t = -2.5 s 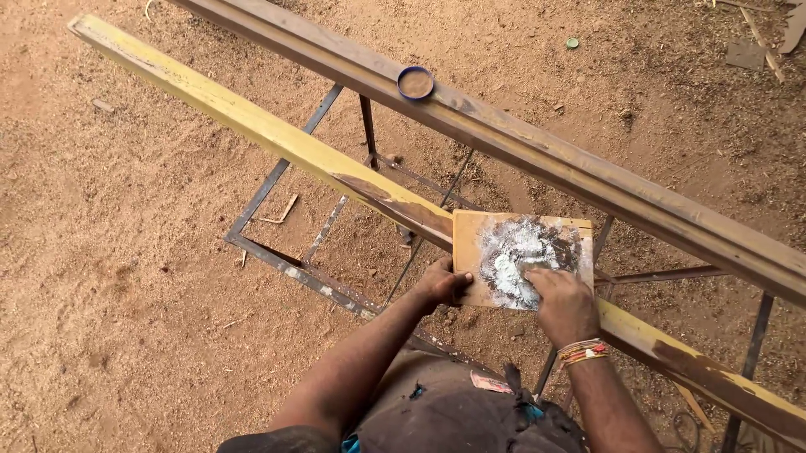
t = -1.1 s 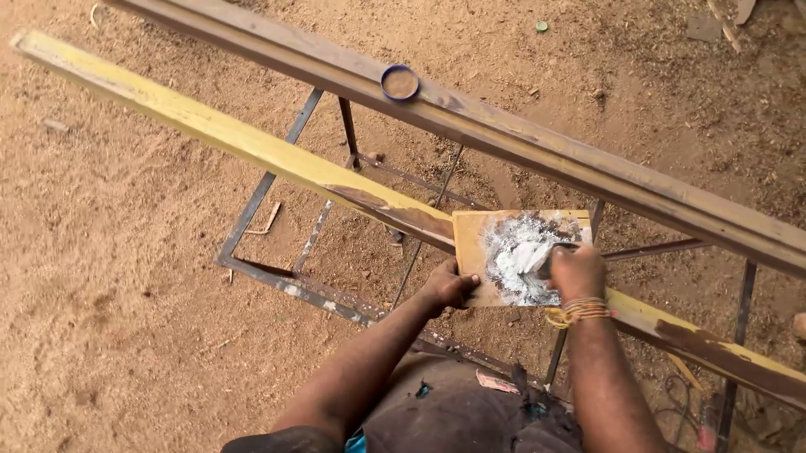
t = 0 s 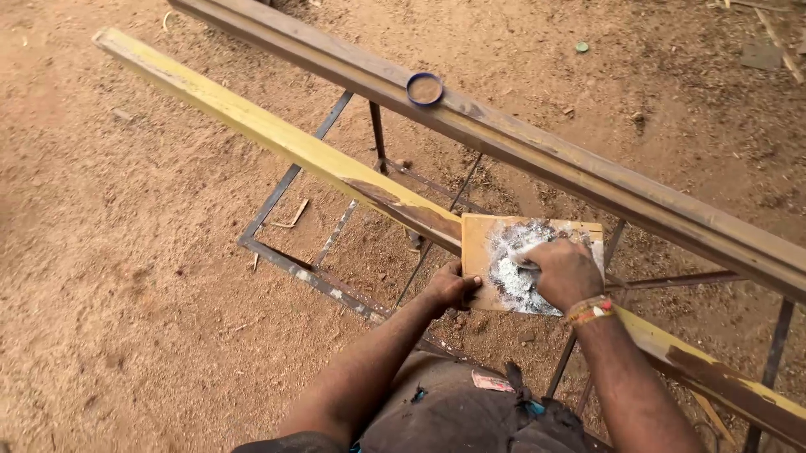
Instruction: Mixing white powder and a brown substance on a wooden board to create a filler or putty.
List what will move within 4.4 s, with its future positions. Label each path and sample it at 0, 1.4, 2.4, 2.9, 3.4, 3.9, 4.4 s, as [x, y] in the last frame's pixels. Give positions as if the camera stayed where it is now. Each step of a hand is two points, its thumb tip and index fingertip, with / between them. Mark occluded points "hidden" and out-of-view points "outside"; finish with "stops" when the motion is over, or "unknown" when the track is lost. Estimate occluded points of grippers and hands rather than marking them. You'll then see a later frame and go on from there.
wooden mixing board with white putty: [530, 266] [533, 257] [527, 261] [526, 263] [515, 264] stops
small metal scraper blade: [525, 262] [519, 280] [543, 279] [557, 270] [553, 274] [526, 267] [515, 270]
left hand: [479, 277]/[475, 272] [478, 273]/[476, 263] [474, 271]/[471, 265] [474, 275]/[473, 273] [466, 277]/[467, 270] [461, 278]/[459, 274] [461, 280]/[457, 275]
right hand: [536, 259]/[521, 263] [539, 296]/[533, 300] [557, 297]/[539, 279] [559, 273]/[546, 265] [558, 263]/[556, 277] [539, 260]/[531, 268] [521, 285]/[515, 279]

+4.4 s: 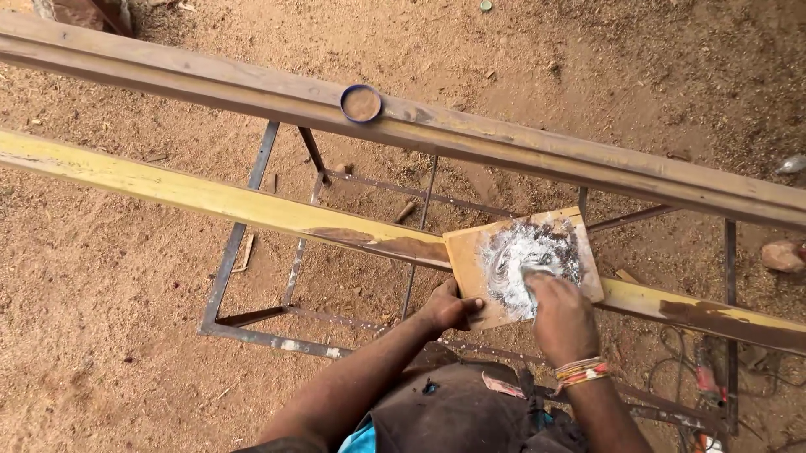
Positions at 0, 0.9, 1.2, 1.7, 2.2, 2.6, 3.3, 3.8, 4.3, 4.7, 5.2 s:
small metal scraper blade: [534, 277] [534, 274] [558, 247] [568, 272] [564, 276] [529, 294] [524, 273] [527, 274] [516, 242] [542, 273] [515, 249]
right hand: [545, 291]/[535, 285] [540, 284]/[527, 274] [566, 242]/[554, 240] [567, 278]/[560, 274] [563, 267]/[564, 276] [545, 277]/[538, 285] [536, 292]/[527, 278] [544, 284]/[524, 270] [533, 239]/[519, 244] [559, 283]/[547, 275] [536, 254]/[519, 252]

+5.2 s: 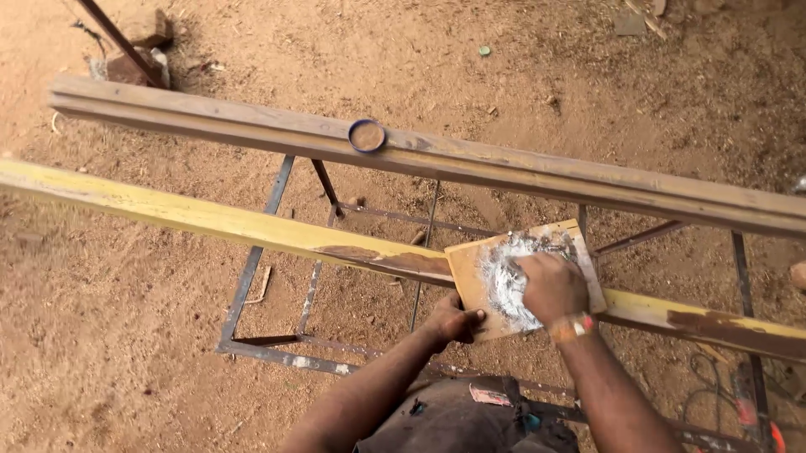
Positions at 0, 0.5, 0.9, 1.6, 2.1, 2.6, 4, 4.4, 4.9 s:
wooden mixing board with white putty: [524, 279] [527, 282] [526, 281] [526, 281] [525, 279] [522, 278] [540, 266] stops
small metal scraper blade: [516, 263] [520, 256] [522, 243] [544, 283] [561, 284] [554, 270] [555, 271] [551, 273] [582, 271]
left hand: [482, 310]/[477, 302] [485, 314]/[477, 304] [484, 315]/[476, 303] [484, 312]/[476, 302] [484, 311]/[478, 304] [484, 310]/[477, 303] [491, 296]/[478, 293] stops
right hand: [537, 267]/[521, 266] [534, 262]/[527, 263] [540, 258]/[529, 247] [556, 286]/[548, 284] [557, 286]/[563, 292] [552, 276]/[552, 266] [580, 276]/[551, 282] [567, 276]/[549, 269] [583, 274]/[586, 282]

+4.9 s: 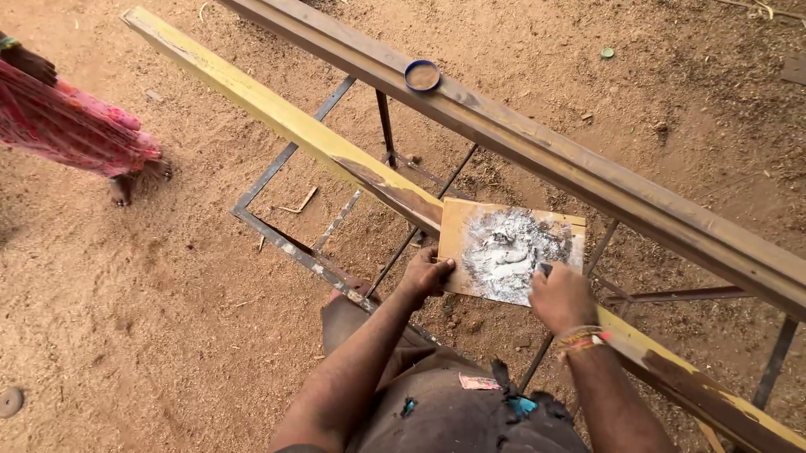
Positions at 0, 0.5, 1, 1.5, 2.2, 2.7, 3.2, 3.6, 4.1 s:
small metal scraper blade: [543, 271] [537, 228] [499, 271] [514, 249] [493, 254] [507, 250] [499, 235] [503, 265] [538, 244]
right hand: [541, 272]/[544, 284] [535, 237]/[543, 239] [528, 288]/[509, 291] [538, 257]/[509, 259] [510, 262]/[486, 254] [517, 255]/[504, 251] [514, 238]/[495, 234] [515, 281]/[500, 270] [535, 244]/[547, 260]

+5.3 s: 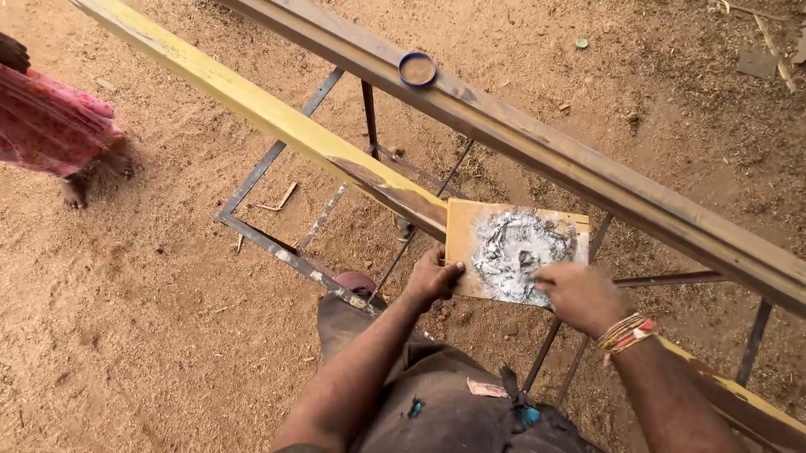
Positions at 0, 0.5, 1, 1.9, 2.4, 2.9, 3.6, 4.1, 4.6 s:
small metal scraper blade: [540, 282] [526, 248] [519, 247] [544, 254] [533, 229] [535, 276] [525, 254] [516, 217] [537, 270]
right hand: [540, 278]/[539, 281] [529, 248]/[532, 255] [532, 249]/[518, 244] [549, 247]/[556, 265] [540, 227]/[542, 238] [552, 285]/[523, 279] [544, 265]/[523, 256] [530, 216]/[532, 229] [561, 284]/[534, 275]

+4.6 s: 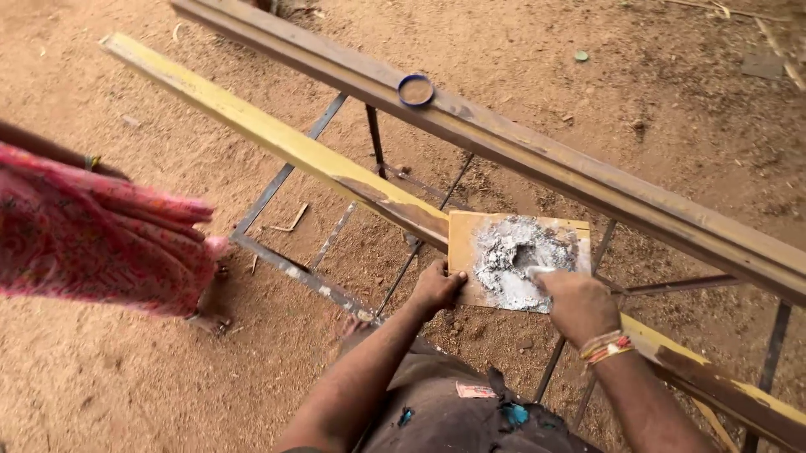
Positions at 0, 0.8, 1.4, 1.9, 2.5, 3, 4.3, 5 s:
wooden mixing board with white putty: [519, 263] [498, 262] [501, 261] [505, 262] [500, 258] [502, 261] [500, 257] [507, 262]
small metal scraper blade: [539, 274] [502, 260] [512, 296] [498, 225] [506, 243] [509, 245] [525, 290] [476, 249]
right hand: [563, 287]/[537, 279] [517, 255]/[515, 261] [512, 316]/[504, 302] [516, 236]/[518, 250] [537, 255]/[521, 251] [536, 266]/[509, 246] [553, 297]/[534, 290] [497, 262]/[473, 260]

